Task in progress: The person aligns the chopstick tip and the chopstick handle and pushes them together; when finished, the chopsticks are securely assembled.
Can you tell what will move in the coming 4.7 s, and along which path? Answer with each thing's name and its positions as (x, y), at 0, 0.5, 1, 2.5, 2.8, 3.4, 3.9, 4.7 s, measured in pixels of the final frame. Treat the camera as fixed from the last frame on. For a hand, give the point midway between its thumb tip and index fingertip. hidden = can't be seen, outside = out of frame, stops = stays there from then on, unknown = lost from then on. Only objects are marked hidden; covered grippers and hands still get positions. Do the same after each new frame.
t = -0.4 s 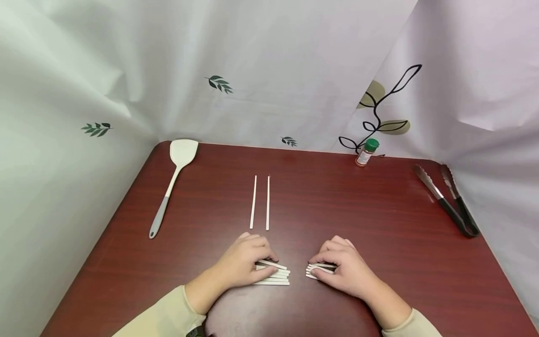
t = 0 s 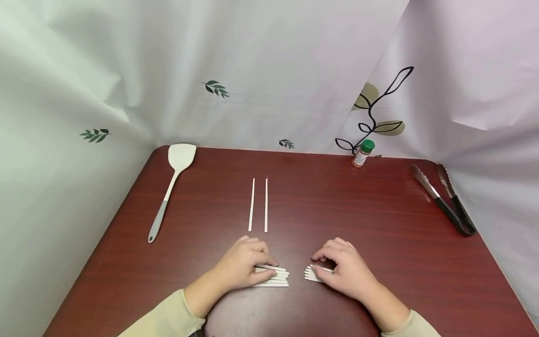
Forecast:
white chopstick handle: (269, 267) (268, 268) (268, 268) (275, 261) (280, 265) (281, 269) stops
white chopstick tip: (326, 269) (322, 268) (322, 270) (321, 264) (314, 270) (309, 277) stops
left hand: (273, 274) (273, 275) (271, 275) (277, 266) (281, 270) (285, 276) stops
right hand: (310, 267) (307, 273) (309, 277) (305, 266) (301, 272) (295, 280) stops

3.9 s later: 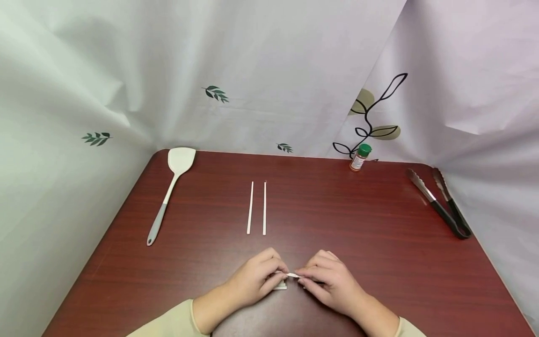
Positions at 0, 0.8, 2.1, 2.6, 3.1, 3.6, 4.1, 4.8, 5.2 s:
white chopstick handle: (280, 272) (281, 271) (283, 269) (284, 271) (284, 271) (284, 268) (288, 258) (302, 261) (305, 257)
white chopstick tip: (308, 278) (310, 276) (313, 273) (313, 274) (312, 274) (313, 271) (319, 249) (322, 236) (317, 223)
left hand: (284, 279) (283, 276) (283, 275) (284, 276) (285, 275) (282, 273) (279, 267) (291, 282) (301, 276)
right hand: (293, 281) (295, 278) (296, 277) (297, 278) (295, 279) (299, 273) (317, 250) (325, 231) (318, 216)

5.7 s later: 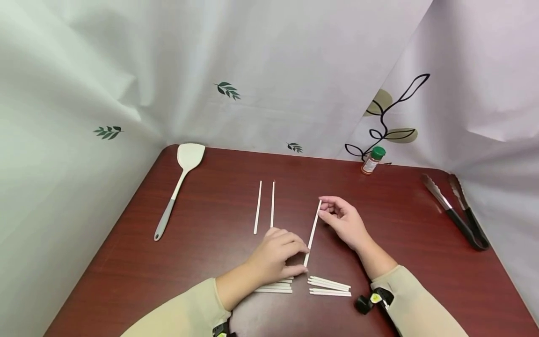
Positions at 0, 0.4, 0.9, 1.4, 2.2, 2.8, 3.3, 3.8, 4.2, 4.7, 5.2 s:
white chopstick handle: (309, 250) (304, 248) (299, 242) (292, 236) (287, 227) (284, 223) stops
white chopstick tip: (317, 216) (311, 215) (302, 211) (294, 206) (288, 202) (287, 197) stops
white chopstick tip: (330, 281) (330, 281) (326, 274) (322, 270) stops
left hand: (306, 264) (303, 263) (298, 257) (292, 250) (287, 242) (283, 238) (282, 237) (284, 237) (286, 243) (280, 244) (277, 255)
right hand: (317, 208) (312, 206) (301, 201) (290, 198) (285, 195) (284, 197) (283, 197) (289, 195) (302, 202) (313, 224) (316, 256)

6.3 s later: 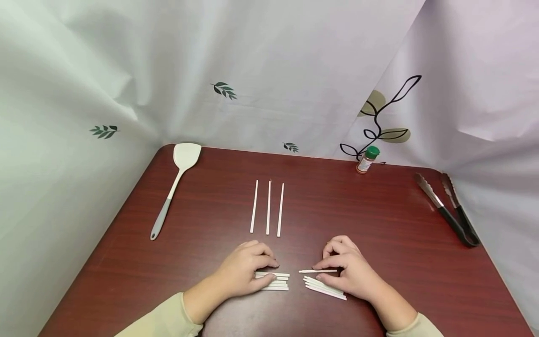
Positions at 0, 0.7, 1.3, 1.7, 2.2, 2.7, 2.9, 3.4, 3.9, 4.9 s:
white chopstick handle: (272, 273) (272, 274) (274, 273) (274, 261) (281, 262) (284, 261) (286, 261) (288, 263) (289, 266) (290, 269)
white chopstick tip: (318, 271) (319, 273) (318, 271) (322, 255) (327, 256) (320, 256) (319, 255) (320, 265) (317, 271) (317, 272)
left hand: (273, 277) (273, 280) (273, 277) (272, 266) (282, 267) (285, 264) (288, 265) (291, 267) (293, 272) (293, 273)
right hand: (314, 278) (312, 279) (313, 277) (318, 260) (313, 259) (310, 257) (309, 258) (307, 266) (305, 274) (305, 275)

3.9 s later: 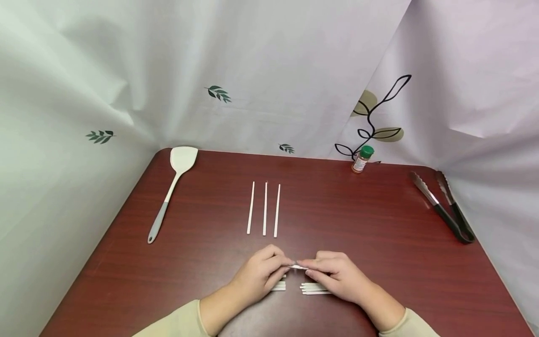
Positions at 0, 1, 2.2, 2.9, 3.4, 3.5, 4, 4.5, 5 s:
white chopstick handle: (285, 266) (286, 269) (287, 269) (286, 266) (288, 268) (288, 267) (288, 269) (294, 264) (301, 267)
white chopstick tip: (312, 270) (312, 271) (317, 270) (317, 268) (317, 269) (317, 269) (317, 271) (323, 254) (325, 236)
left hand: (289, 271) (289, 273) (289, 274) (286, 272) (287, 273) (287, 273) (286, 275) (289, 271) (294, 285)
right hand: (301, 273) (301, 275) (305, 278) (303, 275) (303, 276) (303, 277) (302, 280) (312, 261) (323, 230)

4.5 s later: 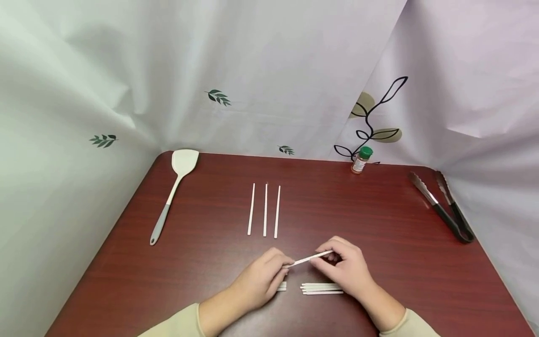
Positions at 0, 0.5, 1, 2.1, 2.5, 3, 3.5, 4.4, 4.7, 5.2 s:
white chopstick handle: (293, 264) (301, 266) (300, 245) (295, 229) stops
white chopstick tip: (322, 254) (324, 236) (316, 215) (296, 200) stops
left hand: (289, 271) (293, 285) (293, 267) (294, 241) (293, 239) (292, 238) (291, 238) (285, 243) (280, 250) (275, 263)
right hand: (311, 261) (322, 231) (313, 209) (291, 195) (288, 193) (289, 192) (291, 193) (306, 200) (314, 210) (321, 230)

